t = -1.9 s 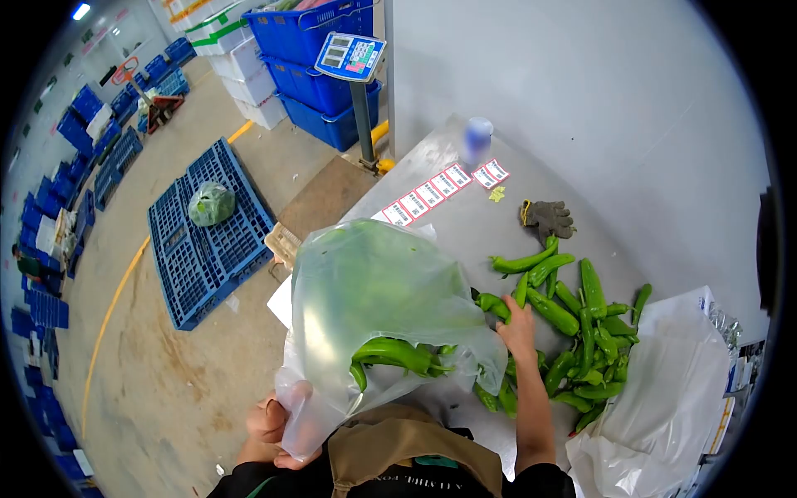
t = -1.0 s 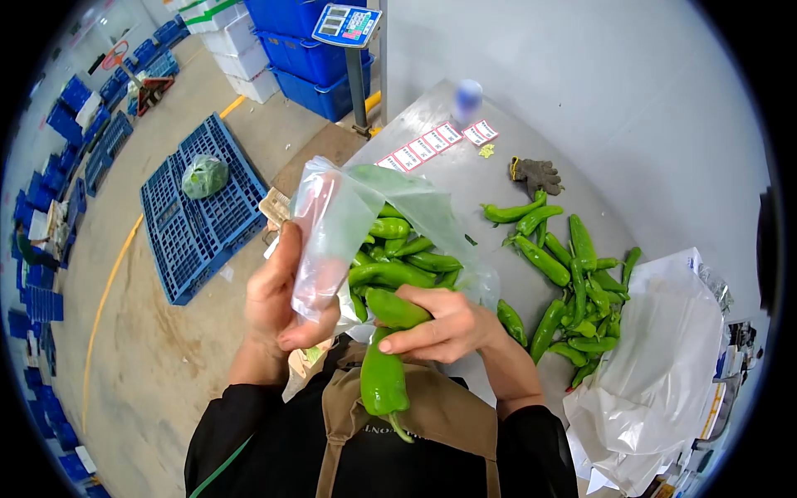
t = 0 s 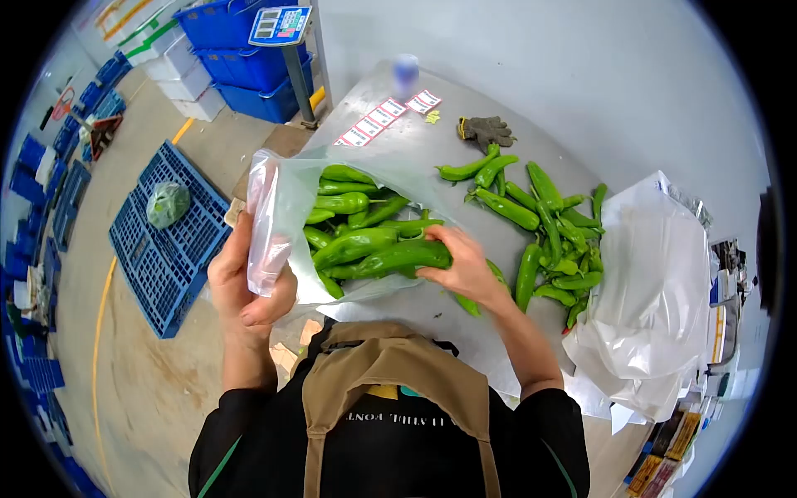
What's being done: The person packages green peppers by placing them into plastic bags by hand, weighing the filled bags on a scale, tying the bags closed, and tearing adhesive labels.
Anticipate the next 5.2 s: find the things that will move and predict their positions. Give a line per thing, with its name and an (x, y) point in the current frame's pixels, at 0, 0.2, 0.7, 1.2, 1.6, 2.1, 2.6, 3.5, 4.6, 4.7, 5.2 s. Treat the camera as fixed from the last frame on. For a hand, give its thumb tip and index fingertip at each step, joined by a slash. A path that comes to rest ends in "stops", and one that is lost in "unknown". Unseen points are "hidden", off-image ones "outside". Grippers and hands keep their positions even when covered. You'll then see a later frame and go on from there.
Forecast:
clear plastic bag of green peppers: (351, 224) (351, 224) (350, 222) (363, 227) (389, 236) (386, 233) (383, 229) (362, 224) stops
large green pepper with long stem: (401, 259) (386, 253) (360, 239) (450, 227) (542, 274) (535, 278) (450, 242) (502, 222) (474, 299) (469, 304) (473, 290)
curved green pepper: (354, 245) (343, 247) (361, 271) (361, 271) (361, 271) (361, 271) (361, 271) (361, 271) hidden hidden hidden
left hand: (236, 217)/(282, 197) (233, 221)/(284, 223) (236, 232)/(268, 195) (276, 216)/(313, 193) (336, 189)/(365, 218) (334, 189)/(356, 225) (333, 207)/(373, 208) (407, 325)/(419, 303) (448, 315)/(464, 276) (451, 321)/(464, 278) (442, 311)/(446, 272)
right hand: (425, 273)/(429, 236) (408, 270)/(419, 230) (380, 262)/(397, 225) (464, 263)/(454, 221) (518, 298)/(533, 275) (517, 297)/(526, 282) (472, 273)/(495, 249) (482, 274)/(492, 269) (488, 326)/(512, 298) (485, 331)/(509, 300) (487, 309)/(516, 280)

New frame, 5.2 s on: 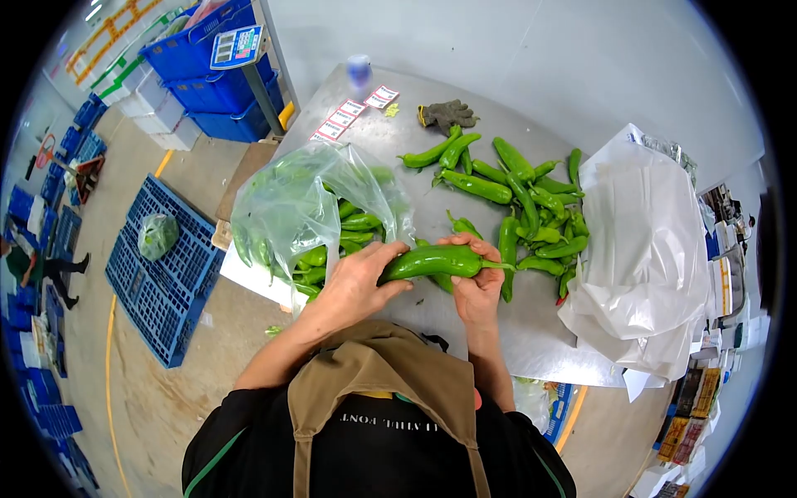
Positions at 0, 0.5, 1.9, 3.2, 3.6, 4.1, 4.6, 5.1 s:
clear plastic bag of green peppers: (319, 218) (319, 218) (319, 218) (300, 229) (297, 210) (309, 205) (299, 213) (333, 209)
large green pepper with long stem: (432, 261) (432, 255) (421, 248) (352, 239) hidden hidden hidden hidden
handful of green peppers: (479, 264) (479, 264) (479, 264) (479, 264) (479, 264) (464, 261) (452, 212) hidden
left hand: (404, 287)/(402, 248) (423, 276)/(428, 257) (419, 273)/(419, 273) (332, 317)/(344, 287) (178, 194)/(215, 148) (203, 210)/(226, 160) (218, 204)/(244, 161) (191, 211)/(224, 168)
right hand: (451, 279)/(474, 245) (437, 270)/(454, 247) (436, 267)/(444, 246) (363, 258)/(355, 241) (306, 228)/(271, 208) (442, 282)/(450, 247) (422, 245)/(425, 193) (489, 217)/(515, 195)

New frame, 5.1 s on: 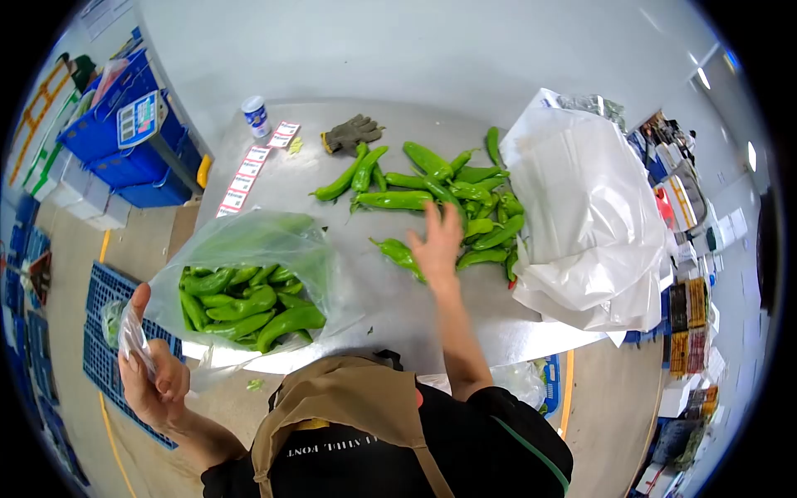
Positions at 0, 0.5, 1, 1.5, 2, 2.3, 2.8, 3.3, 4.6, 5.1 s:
clear plastic bag of green peppers: (249, 286) (254, 286) (239, 297) (225, 306) (182, 333) (194, 317) (225, 290) (203, 287) (241, 287) (247, 279)
handful of long green peppers: (420, 199) (420, 199) (423, 209) (453, 241) (219, 287) (259, 282) (259, 282) (259, 282) hidden hidden
bunch of three green peppers: hidden hidden hidden hidden (388, 215) (388, 215) (388, 215) (388, 215) (388, 215) (383, 257)
left hand: (126, 349)/(138, 291) (139, 346)/(152, 285) (147, 343)/(159, 284) (144, 316)/(151, 263) (99, 339)/(118, 299) (92, 323)/(115, 294) (97, 326)/(123, 279) (106, 335)/(129, 284) (140, 341)/(139, 299) (128, 345)/(141, 276)
right hand: (410, 235)/(430, 206) (430, 232)/(449, 203) (436, 238)/(445, 211) (478, 286)/(456, 208) (230, 299)/(204, 263) (271, 258)/(261, 219) (382, 202)/(381, 182) (334, 177)/(365, 148) (401, 222)/(402, 180) (393, 278)/(402, 242)

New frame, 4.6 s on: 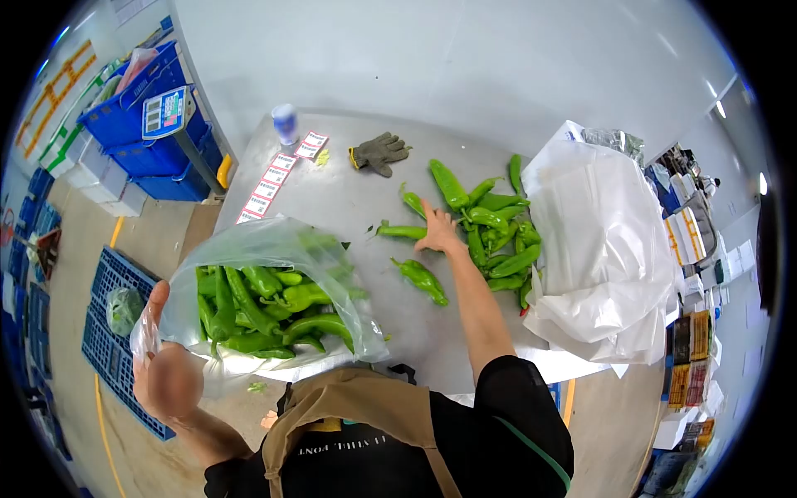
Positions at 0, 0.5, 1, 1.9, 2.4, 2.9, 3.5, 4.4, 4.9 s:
clear plastic bag of green peppers: (268, 299) (282, 293) (209, 341) (278, 307) (282, 295) (263, 313) (279, 313) (290, 285) (296, 291)
bunch of three green peppers: (415, 237) (404, 278) (385, 334) (276, 302) (276, 302) (276, 302) hidden hidden hidden
pair of green peppers, one large and one small: (452, 186) (452, 186) (452, 186) (452, 186) (441, 200) (439, 219) (229, 289) hidden hidden
left hand: (162, 344)/(162, 301) (155, 352)/(173, 284) (156, 343)/(163, 286) (145, 356)/(156, 305) (149, 336)/(157, 290) (154, 331)/(165, 281) (146, 338)/(159, 291) (143, 316)/(151, 281) (160, 304)/(171, 267)
right hand: (423, 244)/(427, 203) (411, 299)/(423, 265) (370, 361)/(366, 283) (457, 206)/(484, 178) (439, 222)/(452, 198) (456, 253)/(424, 209) (224, 316)/(191, 311) (480, 194)/(509, 205) (459, 217)/(483, 202)

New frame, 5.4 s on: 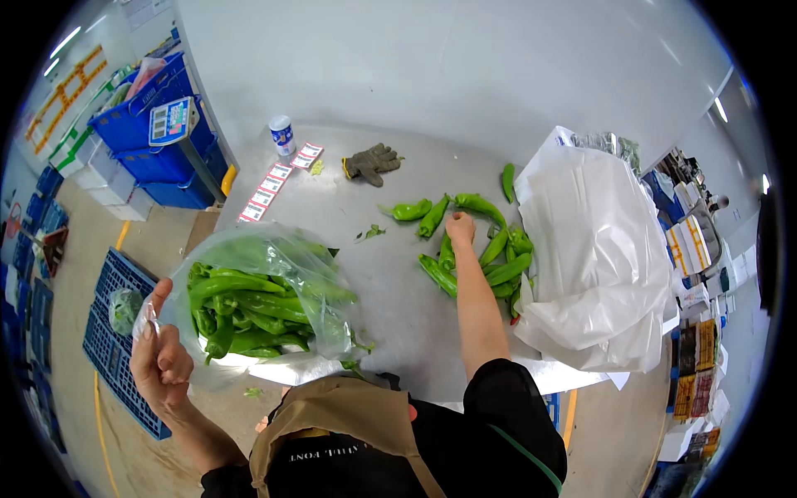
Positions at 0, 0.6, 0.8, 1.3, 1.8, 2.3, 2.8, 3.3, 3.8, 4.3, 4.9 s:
clear plastic bag of green peppers: (261, 301) (198, 336) (180, 346) (118, 325) (174, 297) (98, 272) (51, 265) (93, 235) (147, 222) (137, 219) (142, 224)
pair of green peppers: (437, 224) (420, 214) (353, 235) (172, 313) (131, 318) hidden hidden hidden hidden hidden hidden
left hand: (146, 322)/(159, 287) (137, 338)/(154, 303) (127, 321)/(142, 281) (81, 278)/(105, 259) (87, 247)/(113, 234) unknown
right hand: (443, 218)/(457, 215) (416, 228)/(430, 209) (371, 241)/(394, 191) (257, 343)/(230, 314) (331, 362)/(330, 343) outside (64, 135)/(59, 130) (133, 182)/(129, 185) (196, 196)/(192, 196) (176, 192)/(172, 193) (186, 205)/(178, 201)

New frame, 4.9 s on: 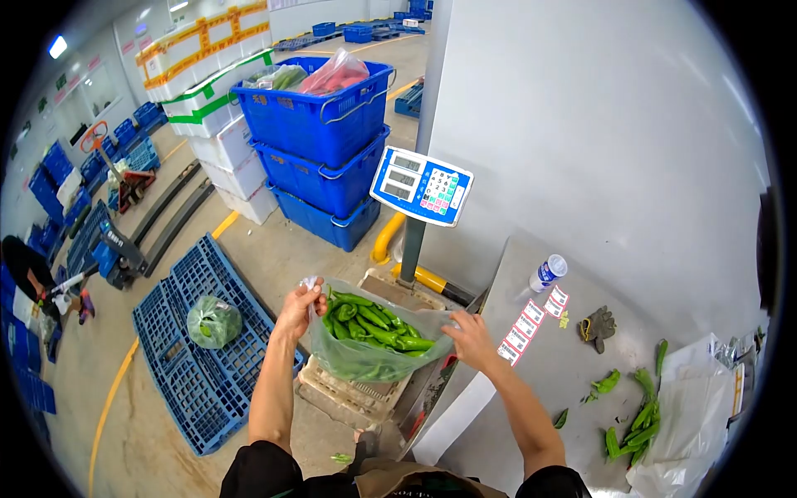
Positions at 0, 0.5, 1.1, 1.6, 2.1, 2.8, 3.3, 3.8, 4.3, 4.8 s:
clear plastic bag of green peppers: (371, 334) (392, 342) (381, 331) (395, 338) (393, 345) (405, 345) (392, 342) (394, 338) (392, 339) (391, 345)
pair of green peppers with stems: (626, 383) (626, 383) (637, 381) (605, 383) (621, 337) hidden hidden hidden hidden hidden
handful of small green peppers: (629, 438) (629, 438) (629, 438) (629, 438) (629, 438) (629, 438) (622, 441) (638, 436) (631, 448) (623, 409)
left hand: (319, 286)/(323, 281) (329, 306)/(329, 298) (318, 290)/(316, 293) (323, 299)/(321, 304) (329, 305)/(332, 297) (332, 305)/(336, 305) (335, 302)/(334, 288) (344, 313)/(335, 296) (328, 307)/(330, 297) (323, 305)/(328, 299)
right hand: (458, 339)/(447, 330) (570, 397)/(578, 379) (641, 379)/(651, 365) (620, 387)/(615, 373) (627, 332)/(643, 316) (529, 386)/(539, 372) (609, 450)/(620, 440) (641, 425)/(647, 442) (619, 451)/(640, 455) (611, 418)/(631, 401)

